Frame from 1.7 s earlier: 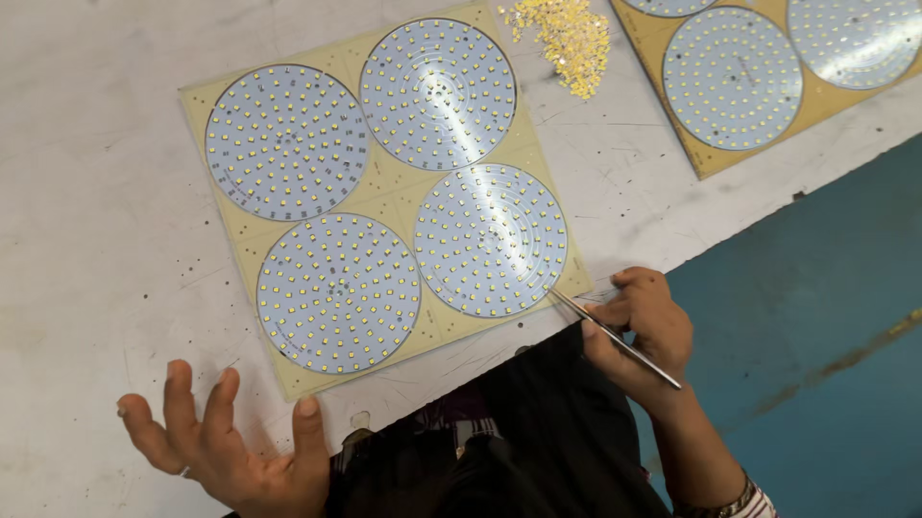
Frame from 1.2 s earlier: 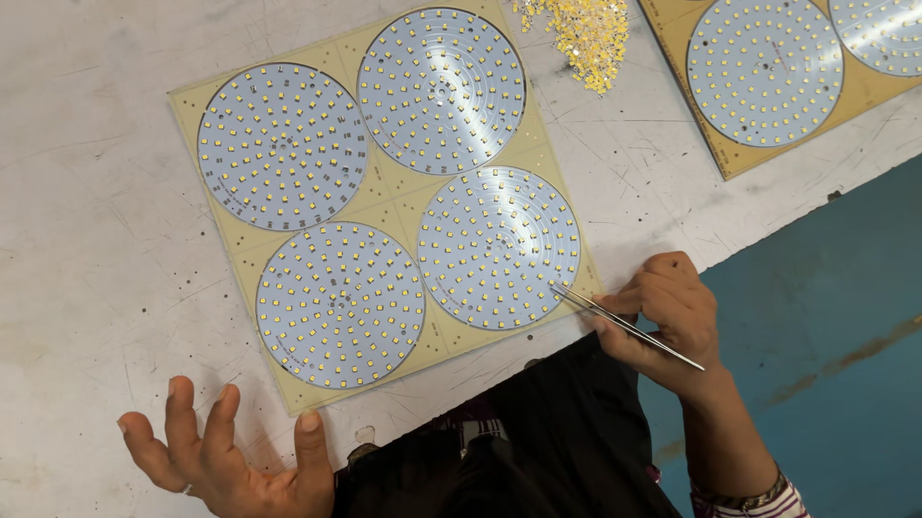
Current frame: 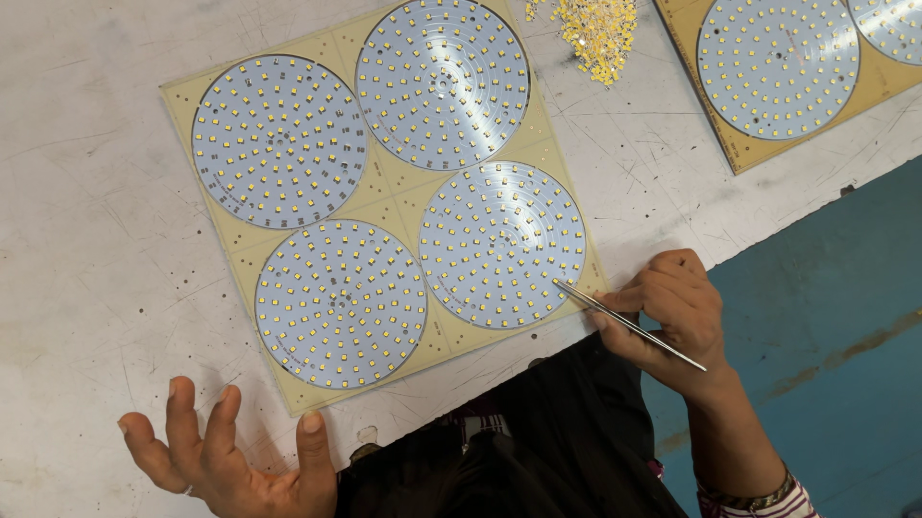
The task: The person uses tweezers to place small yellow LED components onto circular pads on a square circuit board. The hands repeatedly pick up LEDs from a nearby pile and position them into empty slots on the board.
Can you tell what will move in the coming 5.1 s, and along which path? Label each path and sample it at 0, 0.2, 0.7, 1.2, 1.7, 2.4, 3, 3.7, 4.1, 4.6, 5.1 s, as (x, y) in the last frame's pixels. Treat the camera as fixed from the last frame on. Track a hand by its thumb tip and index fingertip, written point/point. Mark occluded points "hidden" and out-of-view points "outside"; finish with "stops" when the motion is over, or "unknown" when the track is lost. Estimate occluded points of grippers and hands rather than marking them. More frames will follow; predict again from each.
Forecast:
metal tweezers: (631, 325) (637, 326) (621, 324) (622, 323) (645, 300) (646, 300) (628, 307) (627, 307) (605, 325) stops
right hand: (591, 316)/(608, 303) (594, 316)/(613, 302) (584, 317)/(597, 298) (584, 315)/(598, 298) (608, 295)/(623, 280) (607, 295)/(623, 284) (590, 302)/(605, 286) (589, 305)/(608, 286) (564, 313)/(589, 300) (558, 313)/(580, 302) (558, 315)/(578, 299)

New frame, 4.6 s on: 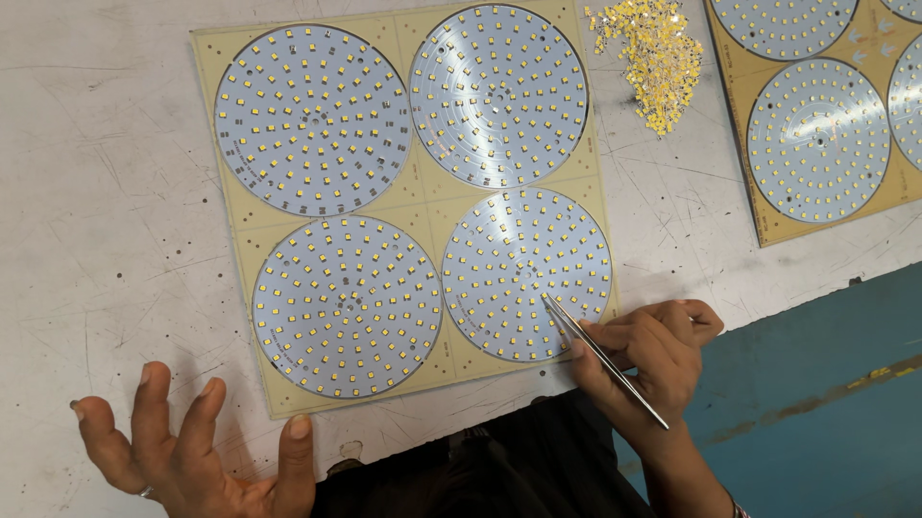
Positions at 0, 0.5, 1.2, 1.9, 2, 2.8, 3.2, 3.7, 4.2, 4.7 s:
metal tweezers: (605, 361) (607, 360) (608, 342) (610, 343) (631, 343) (666, 348) (668, 350) (667, 353) (681, 353) (677, 352)
right hand: (566, 339)/(590, 331) (564, 340)/(588, 327) (566, 331)/(589, 314) (571, 332)/(590, 314) (591, 328)/(608, 312) (626, 342)/(641, 323) (623, 342)/(641, 328) (626, 341)/(643, 331) (639, 344)/(656, 329) (634, 342)/(650, 330)

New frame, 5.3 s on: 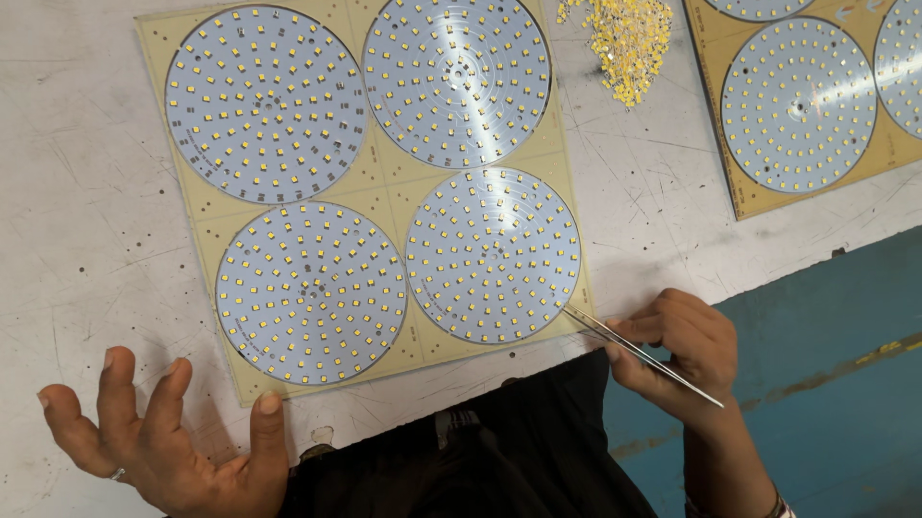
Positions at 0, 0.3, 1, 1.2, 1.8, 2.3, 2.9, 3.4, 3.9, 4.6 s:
metal tweezers: (644, 357) (639, 352) (635, 353) (635, 352) (663, 351) (608, 395) (589, 378) (588, 378) (608, 379) (567, 418)
left hand: (266, 383)/(180, 367) (269, 383)/(180, 363) (271, 384)/(183, 363) (271, 383)/(184, 362) (270, 385)/(182, 363) (249, 404)/(156, 375) (256, 409)/(167, 382) (257, 409)/(169, 377) (256, 405)/(169, 377) (267, 397)/(173, 369)
right hand: (603, 339)/(623, 329) (598, 333)/(617, 325) (594, 335)/(614, 329) (592, 332)/(615, 328) (633, 324)/(645, 326) (588, 363)/(598, 363) (559, 355)/(581, 360) (559, 353)/(579, 360) (582, 353)/(594, 348) (547, 383)/(560, 384)

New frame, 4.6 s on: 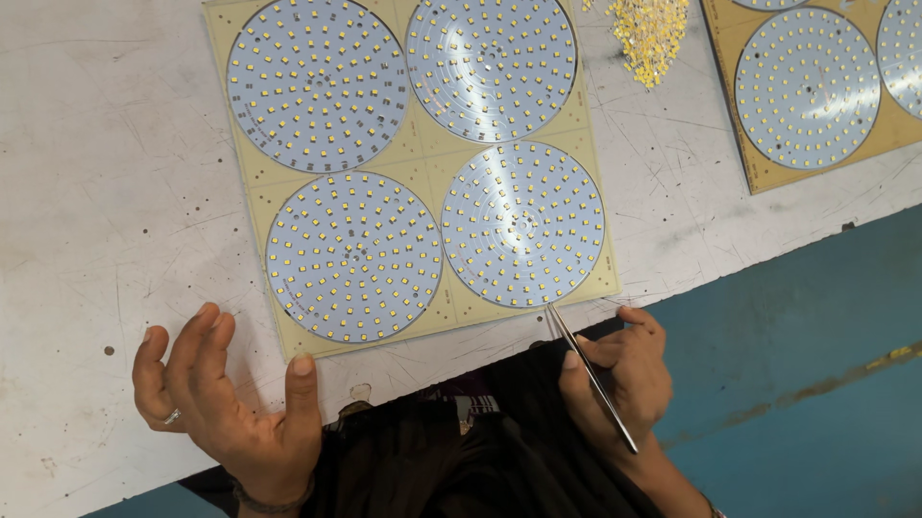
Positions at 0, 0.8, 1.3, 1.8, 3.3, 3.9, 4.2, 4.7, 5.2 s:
metal tweezers: (592, 378) (584, 373) (613, 380) (580, 382) (698, 391) (623, 443) (585, 360) (552, 364) (551, 368)
pale yellow square board with four LED discs: (425, 157) (425, 157) (425, 157) (425, 157) (425, 171) (409, 177) (399, 178) (387, 200) (387, 200)
left hand: (309, 349)/(224, 321) (318, 355)/(237, 327) (319, 357)/(239, 327) (318, 359)/(240, 332) (281, 353)/(197, 302) (220, 260)/(133, 214) (194, 247)/(115, 207) (191, 273)/(118, 229) (199, 277)/(128, 235)
right hand: (571, 346)/(584, 347) (565, 340)/(577, 345) (590, 353)/(602, 346) (560, 351)/(572, 356) (664, 366)/(662, 372) (592, 432)/(592, 427) (556, 342)/(569, 337) (518, 343)/(545, 343) (518, 347)/(543, 344)

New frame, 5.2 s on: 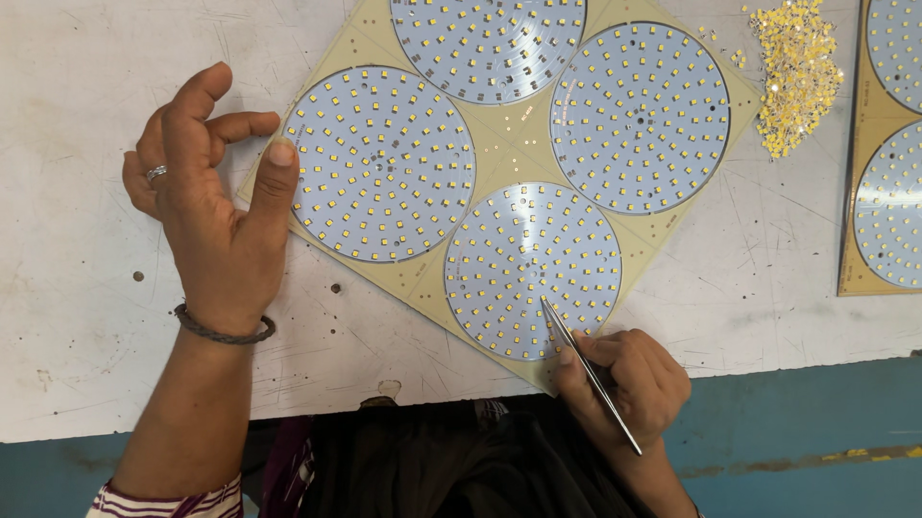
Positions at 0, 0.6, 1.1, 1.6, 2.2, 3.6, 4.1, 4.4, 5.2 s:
metal tweezers: (591, 376) (635, 337) (634, 337) (616, 334) (618, 332) (607, 371) (606, 374) (642, 372) (621, 377)
left hand: (291, 141)/(226, 75) (283, 139)/(217, 65) (284, 138)/(220, 63) (277, 131)/(212, 58) (280, 129)/(209, 58) (291, 134)/(223, 63) stops
right hand: (561, 344)/(589, 349) (597, 332)/(622, 322) (596, 330)/(614, 315) (578, 320)/(599, 306) (579, 318)/(597, 304) (572, 348)/(600, 345) (572, 350)/(598, 348) (600, 347)/(624, 344) (587, 354)/(609, 349)

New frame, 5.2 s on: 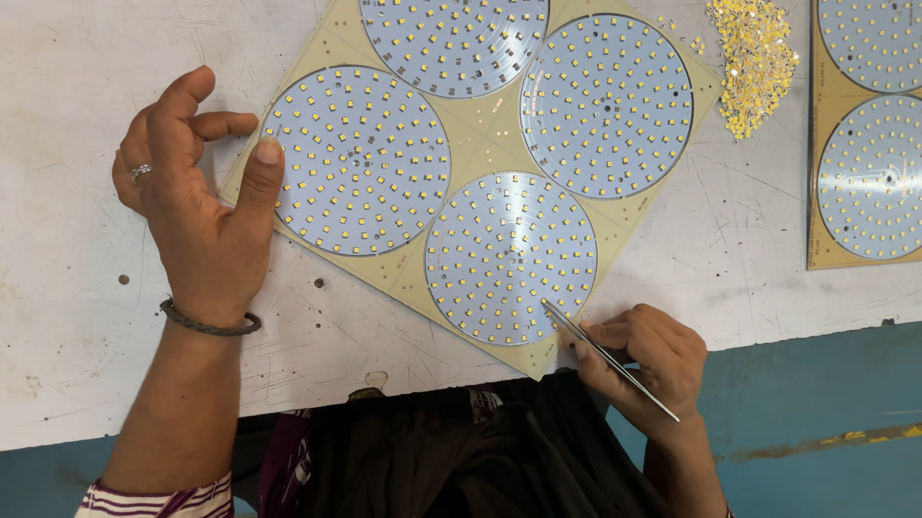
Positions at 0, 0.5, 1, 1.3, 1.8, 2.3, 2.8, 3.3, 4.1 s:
metal tweezers: (611, 360) (609, 378) (605, 377) (620, 384) (608, 389) (608, 390) (632, 373) (632, 374) (652, 349)
right hand: (576, 340)/(598, 334) (579, 353)/(603, 353) (573, 352)/(597, 350) (587, 356)/(609, 352) (580, 360)/(603, 366) (578, 360)/(602, 368) (601, 353)/(624, 348) (599, 350)/(617, 348) (616, 333)/(638, 326)

